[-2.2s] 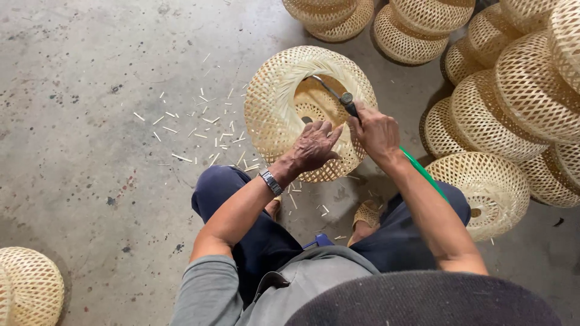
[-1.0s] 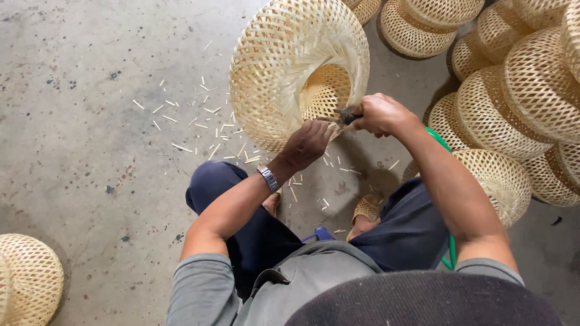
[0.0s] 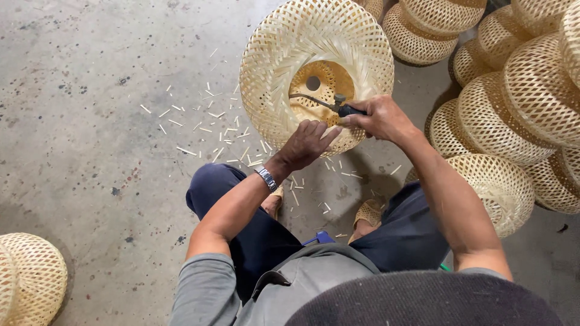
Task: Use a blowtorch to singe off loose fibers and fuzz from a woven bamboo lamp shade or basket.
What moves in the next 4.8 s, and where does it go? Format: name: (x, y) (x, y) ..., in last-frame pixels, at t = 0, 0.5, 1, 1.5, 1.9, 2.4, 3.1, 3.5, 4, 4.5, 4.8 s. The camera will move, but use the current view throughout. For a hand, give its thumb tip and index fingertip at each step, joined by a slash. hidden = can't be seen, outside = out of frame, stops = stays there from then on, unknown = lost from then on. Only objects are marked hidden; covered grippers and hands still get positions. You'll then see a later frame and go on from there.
woven bamboo lamp shade: (316, 76) (313, 76) (312, 81) (316, 103) (283, 79) (257, 73) (251, 85) (220, 61) (205, 44) (217, 50) (209, 46)
gas blowtorch with green hose: (335, 108) (351, 93) (357, 119) (349, 93) (345, 94) (382, 92) (375, 115) (358, 99) stops
left hand: (330, 151)/(341, 126) (324, 145)/(338, 130) (325, 148)/(335, 134) (335, 162)/(344, 133) (315, 141)/(312, 133) (292, 126)/(299, 107) (212, 65)/(231, 62) (187, 68)/(204, 68) (173, 58)/(182, 43) (173, 60)/(186, 41) (169, 60)/(180, 45)
right hand: (343, 119)/(343, 107) (356, 115)/(366, 105) (368, 132)/(380, 125) (356, 112)/(361, 92) (362, 110)/(362, 101) (401, 127)/(404, 105) (402, 143)/(406, 121) (384, 120)/(385, 97) (376, 122)/(379, 101) stops

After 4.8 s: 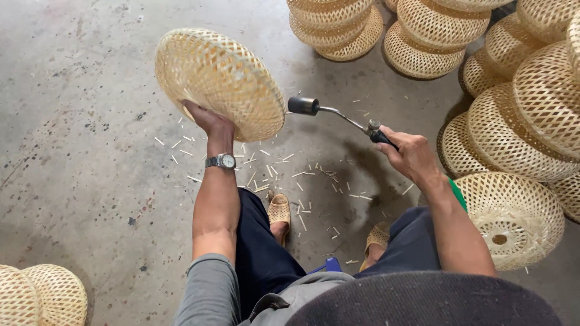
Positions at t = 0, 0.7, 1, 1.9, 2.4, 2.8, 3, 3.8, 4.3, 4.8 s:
woven bamboo lamp shade: (220, 84) (210, 64) (223, 74) (210, 84) (213, 67) (218, 66) (216, 66) (222, 80) (232, 81) (222, 80)
left hand: (184, 100)/(194, 85) (180, 98)/(191, 83) (174, 97)/(198, 77) (179, 102)/(182, 86) (181, 98)/(191, 80) (179, 97)/(198, 81) (188, 97)/(196, 81) (189, 96)/(199, 79) (195, 98)/(208, 89) (197, 97)/(203, 81)

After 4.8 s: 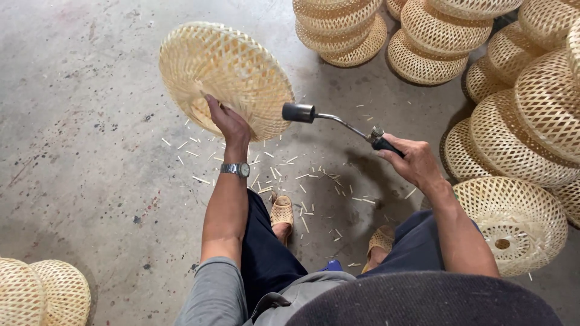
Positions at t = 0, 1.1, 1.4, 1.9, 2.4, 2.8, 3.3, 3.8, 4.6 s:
woven bamboo lamp shade: (227, 81) (230, 72) (229, 84) (238, 81) (262, 79) (283, 91) (286, 109) (280, 102) (260, 87)
gas blowtorch with green hose: (353, 129) (362, 118) (360, 122) (368, 115) (402, 100) (422, 93) (446, 65) (458, 59) (441, 76)
left hand: (202, 97)/(208, 81) (205, 96)/(218, 95) (202, 99)/(217, 99) (218, 89)/(228, 105) (235, 96)/(238, 104) (241, 102)/(239, 91) (234, 105)/(249, 101) (232, 102)/(248, 97) (221, 138)/(237, 129)
right hand: (380, 151)/(383, 132) (382, 146)/(388, 126) (381, 148)/(386, 128) (391, 143)/(395, 123) (434, 131)/(436, 110) (458, 129)/(459, 109) (488, 102)/(491, 79) (496, 100)/(501, 79) (480, 113)/(481, 93)

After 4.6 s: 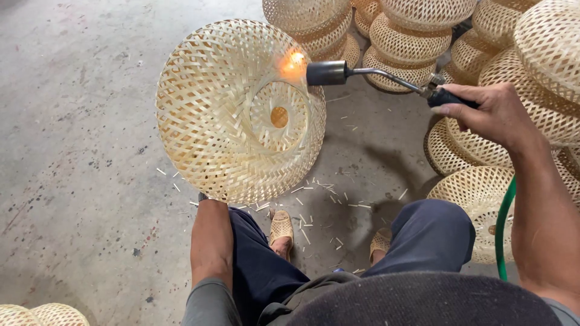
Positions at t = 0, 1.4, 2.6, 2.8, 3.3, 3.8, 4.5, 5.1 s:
woven bamboo lamp shade: (240, 110) (232, 104) (218, 99) (216, 98) (214, 101) (221, 97) (222, 101) (247, 113)
gas blowtorch with green hose: (402, 82) (366, 83) (369, 112) (367, 129) (362, 126) (363, 97) (372, 124) (383, 79)
left hand: (208, 163)/(222, 152) (177, 163)/(192, 145) (185, 137)/(197, 119) (181, 137)/(196, 119) (183, 133)/(194, 114) (185, 132)/(198, 116) (191, 143)/(203, 127) (187, 154)/(199, 137)
right hand: (442, 112)/(440, 94) (395, 112)/(395, 89) (396, 137)/(395, 118) (398, 149)/(395, 133) (397, 149)/(392, 130) (393, 125)/(390, 106) (404, 147)/(401, 134) (418, 109)/(417, 96)

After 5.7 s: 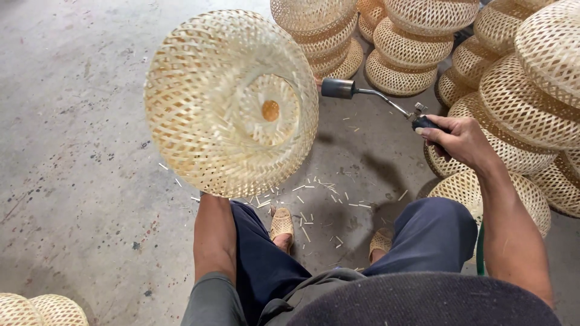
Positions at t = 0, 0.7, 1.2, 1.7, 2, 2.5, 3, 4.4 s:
woven bamboo lamp shade: (231, 102) (221, 103) (252, 108) (239, 99) (247, 104) (236, 104) (225, 101) (208, 97)
gas blowtorch with green hose: (391, 102) (386, 92) (360, 72) (376, 96) (363, 80) (341, 112) (347, 117) (350, 121)
left hand: (190, 152)/(203, 136) (204, 120)/(216, 104) (207, 117)/(218, 103) (202, 122)/(215, 108) (202, 122)/(215, 107) (196, 121)/(209, 106) (187, 124)/(200, 107) (179, 130)/(195, 114)
right hand: (423, 133)/(421, 122) (422, 120)/(420, 108) (408, 98)/(401, 79) (412, 124)/(407, 107) (401, 111)/(400, 93) (386, 133)/(378, 112) (387, 143)/(379, 121) (392, 146)/(385, 125)

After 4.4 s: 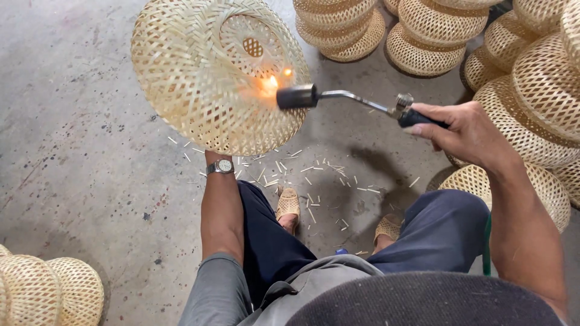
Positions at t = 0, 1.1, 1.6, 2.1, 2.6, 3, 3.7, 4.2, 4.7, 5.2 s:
woven bamboo lamp shade: (220, 72) (214, 74) (205, 76) (218, 78) (243, 88) (272, 106) (273, 102) (286, 114) (236, 70) (249, 82)
gas blowtorch with green hose: (370, 103) (382, 113) (392, 109) (401, 111) (426, 94) (442, 77) (427, 76) (422, 46) (408, 106) (389, 87)
left hand: (191, 107)/(206, 90) (194, 149)/(210, 134) (196, 148)/(213, 135) (199, 144)/(217, 132) (201, 138)/(219, 129) (203, 135)/(221, 126) (226, 107)/(243, 101) (233, 110)/(247, 107) (222, 111)/(237, 102) (215, 109)/(228, 96)
right hand: (414, 131)/(409, 109) (425, 146)/(419, 125) (433, 145)/(427, 129) (438, 143)/(431, 130) (461, 125)/(453, 117) (482, 104)/(477, 107) (468, 112)/(468, 97) (469, 79)/(464, 61) (449, 132)/(444, 123) (423, 118)/(419, 105)

